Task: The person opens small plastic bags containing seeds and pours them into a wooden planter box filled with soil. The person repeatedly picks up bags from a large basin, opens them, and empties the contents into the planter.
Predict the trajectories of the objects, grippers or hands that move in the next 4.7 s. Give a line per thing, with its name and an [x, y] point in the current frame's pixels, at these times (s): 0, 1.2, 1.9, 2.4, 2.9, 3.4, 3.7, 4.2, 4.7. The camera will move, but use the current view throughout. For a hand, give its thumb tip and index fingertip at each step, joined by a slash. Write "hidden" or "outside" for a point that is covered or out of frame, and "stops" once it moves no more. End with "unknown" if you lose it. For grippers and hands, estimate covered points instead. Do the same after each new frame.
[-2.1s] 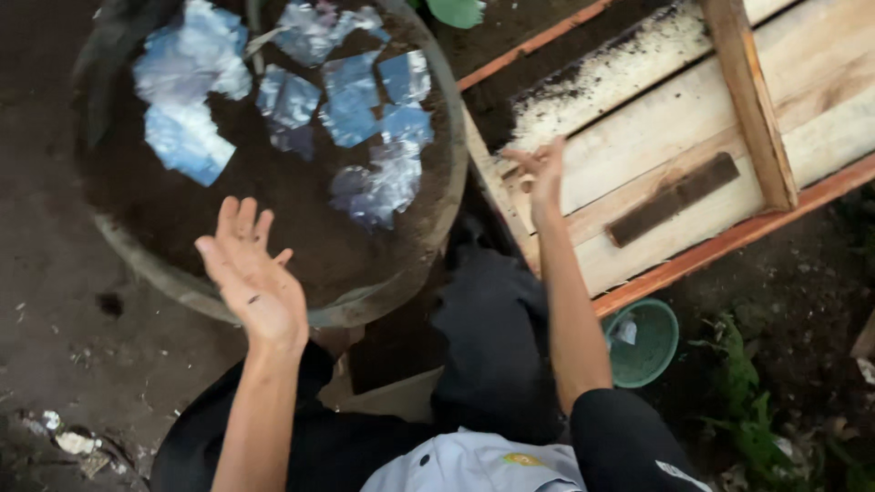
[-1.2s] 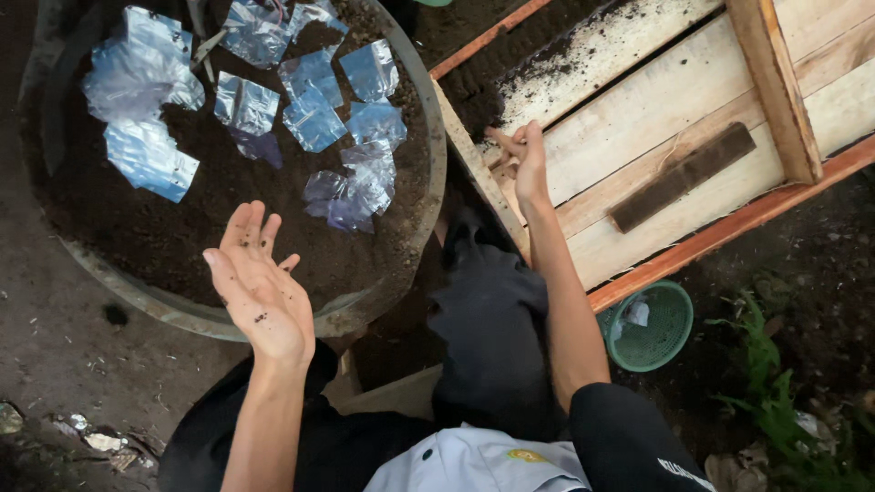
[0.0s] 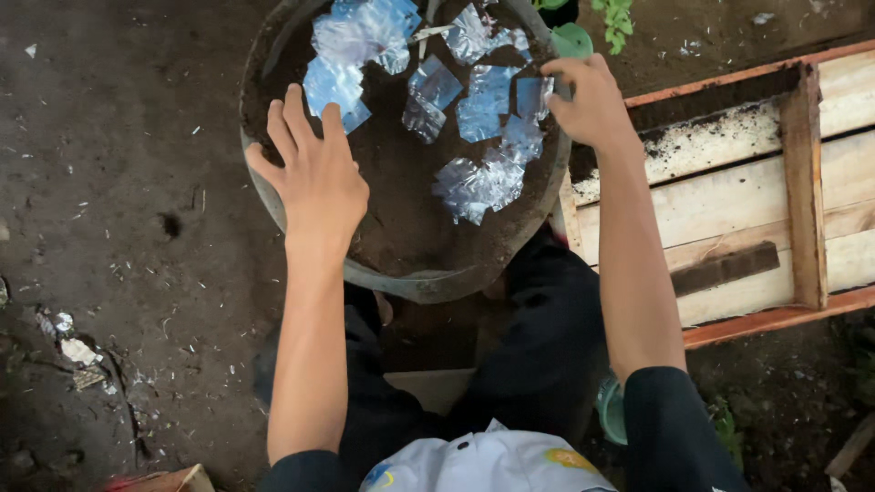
small clear bluish plastic bag: [535, 97] [453, 130] [457, 120] [450, 125] [452, 124] [428, 121] [431, 120] [446, 109] [447, 127]
left hand: [335, 165]/[331, 116] [457, 121]/[457, 125] [447, 110]/[449, 123] [442, 113]/[444, 117] [453, 120]/[455, 88] [445, 109]/[439, 71] [448, 113]/[438, 79] [435, 103]/[457, 113] [430, 113]/[431, 122]
right hand: [548, 95]/[544, 71] [454, 127]/[454, 114] [516, 113]/[476, 91] [498, 117]/[473, 85] [454, 146]/[460, 80] [457, 144]/[450, 117] [469, 158]/[451, 123] [482, 138]/[458, 112] [478, 164]/[454, 125]

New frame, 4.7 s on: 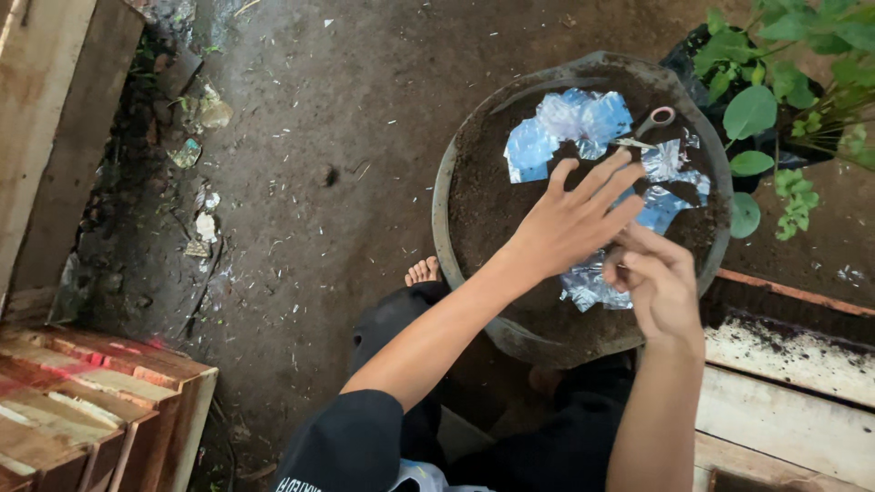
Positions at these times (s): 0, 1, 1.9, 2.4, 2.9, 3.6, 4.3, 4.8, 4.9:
small clear bluish plastic bag: [622, 219] [598, 206] [539, 247] [562, 278] [565, 284] stops
left hand: [622, 201]/[621, 208] [628, 210]/[622, 202] [549, 253]/[550, 240] [569, 288]/[576, 274] [569, 290]/[571, 278] [569, 295]/[570, 280] [575, 305]/[574, 282] stops
right hand: [628, 261]/[625, 220] [544, 217]/[549, 212] [619, 202]/[595, 242] [654, 213]/[620, 257] [668, 221]/[628, 263] [664, 227]/[628, 269] [656, 227]/[622, 274] [648, 227]/[617, 274] [646, 227]/[616, 274]

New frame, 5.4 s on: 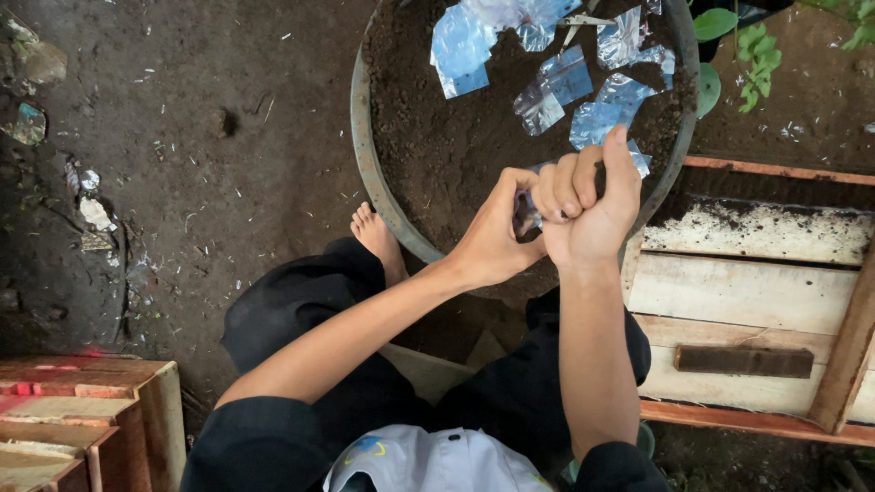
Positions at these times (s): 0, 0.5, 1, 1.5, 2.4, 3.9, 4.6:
small clear bluish plastic bag: [526, 216] [529, 219] [528, 217] [526, 217] [519, 213] [499, 178] [603, 186]
left hand: [554, 240]/[542, 195] [561, 242]/[548, 191] [558, 240]/[546, 186] [560, 243]/[545, 184] [500, 184]/[536, 175] [451, 153]/[502, 143] [497, 154]/[534, 137]
right hand: [628, 134]/[592, 201] [626, 131]/[586, 199] [638, 134]/[597, 197] [648, 137]/[592, 198] [661, 155]/[594, 208] [491, 190]/[514, 158] [539, 190]/[555, 171]

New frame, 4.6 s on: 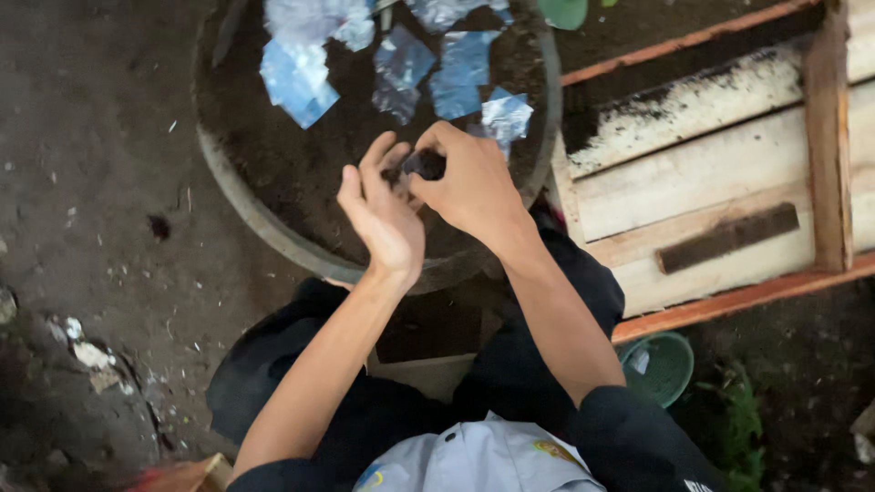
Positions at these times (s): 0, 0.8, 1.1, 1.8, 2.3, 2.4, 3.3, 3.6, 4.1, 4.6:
small clear bluish plastic bag: [425, 165] [616, 117] [607, 115] [593, 120] stops
left hand: [348, 169]/[388, 133] [355, 171]/[361, 124] [339, 171]/[350, 121] [333, 174]/[348, 120] [329, 172]/[346, 117] [329, 171]/[347, 117] [360, 160]/[373, 112] [367, 162]/[379, 115] [378, 155]/[396, 146] [276, 177]/[240, 95]
right hand: [412, 180]/[420, 156] [601, 120]/[622, 110] [609, 102]/[608, 104] [630, 110]/[606, 100] [649, 116]/[620, 106] [667, 134]/[630, 123] [615, 146]/[598, 138] [626, 149]/[607, 143] [626, 143]/[622, 150] [462, 112]/[450, 79]

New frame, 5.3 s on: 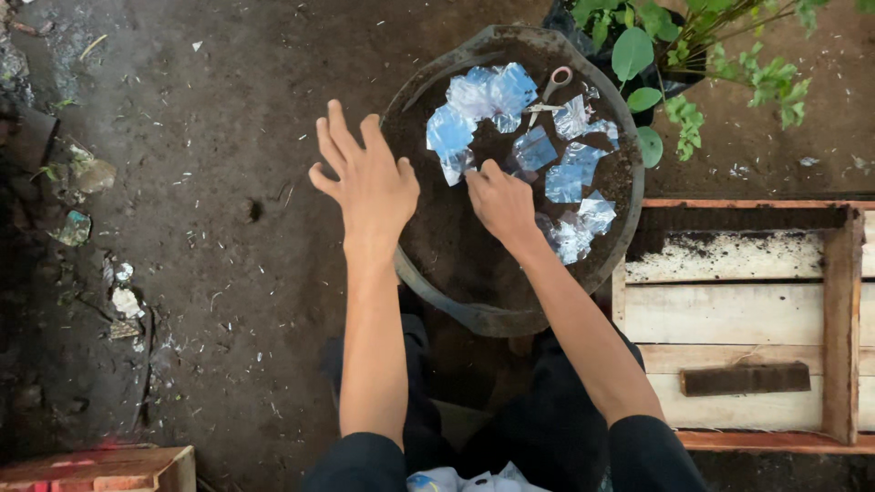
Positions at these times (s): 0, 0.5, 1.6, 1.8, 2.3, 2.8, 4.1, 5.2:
small clear bluish plastic bag: [458, 165] [514, 166] [553, 143] [562, 149] [563, 173] [576, 175] [562, 178] [562, 176]
left hand: [402, 169]/[374, 125] [521, 168]/[511, 162] [548, 140]/[554, 148] [564, 152]/[567, 152] [573, 164]/[572, 173] [584, 167]/[579, 180] [588, 178]/[584, 177] [574, 152]/[571, 156]
right hand: [472, 178]/[473, 180] [534, 172]/[531, 174] [599, 148]/[598, 132] [563, 167]/[555, 153] [569, 177]/[556, 179] [676, 172]/[624, 149] [618, 196]/[592, 150] [570, 181]/[596, 152]

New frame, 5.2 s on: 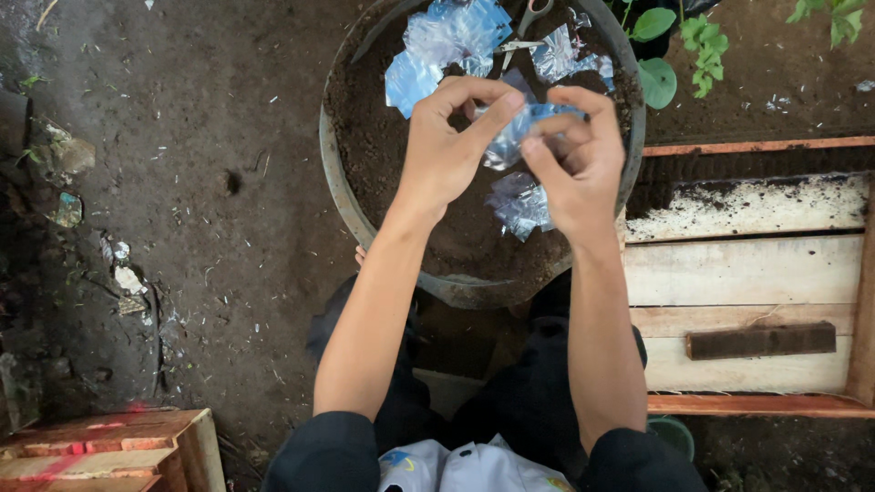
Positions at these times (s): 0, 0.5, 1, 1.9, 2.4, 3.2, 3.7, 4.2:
small clear bluish plastic bag: [511, 131] [515, 130] [501, 133] [384, 124] [405, 144] [467, 234] [470, 239] [468, 242]
left hand: [517, 101]/[519, 106] [530, 113]/[533, 117] [507, 164]/[520, 76] [406, 132]/[396, 116] [438, 160]/[409, 122] [482, 248]/[474, 224] [488, 251]/[477, 227] [492, 251]/[478, 231]
right hand: [522, 137]/[551, 98] [512, 158]/[541, 135] [518, 186]/[497, 111] [453, 166]/[434, 151] [438, 163]/[445, 171] [509, 136]/[498, 201] [512, 148]/[503, 213] [513, 160]/[502, 221]

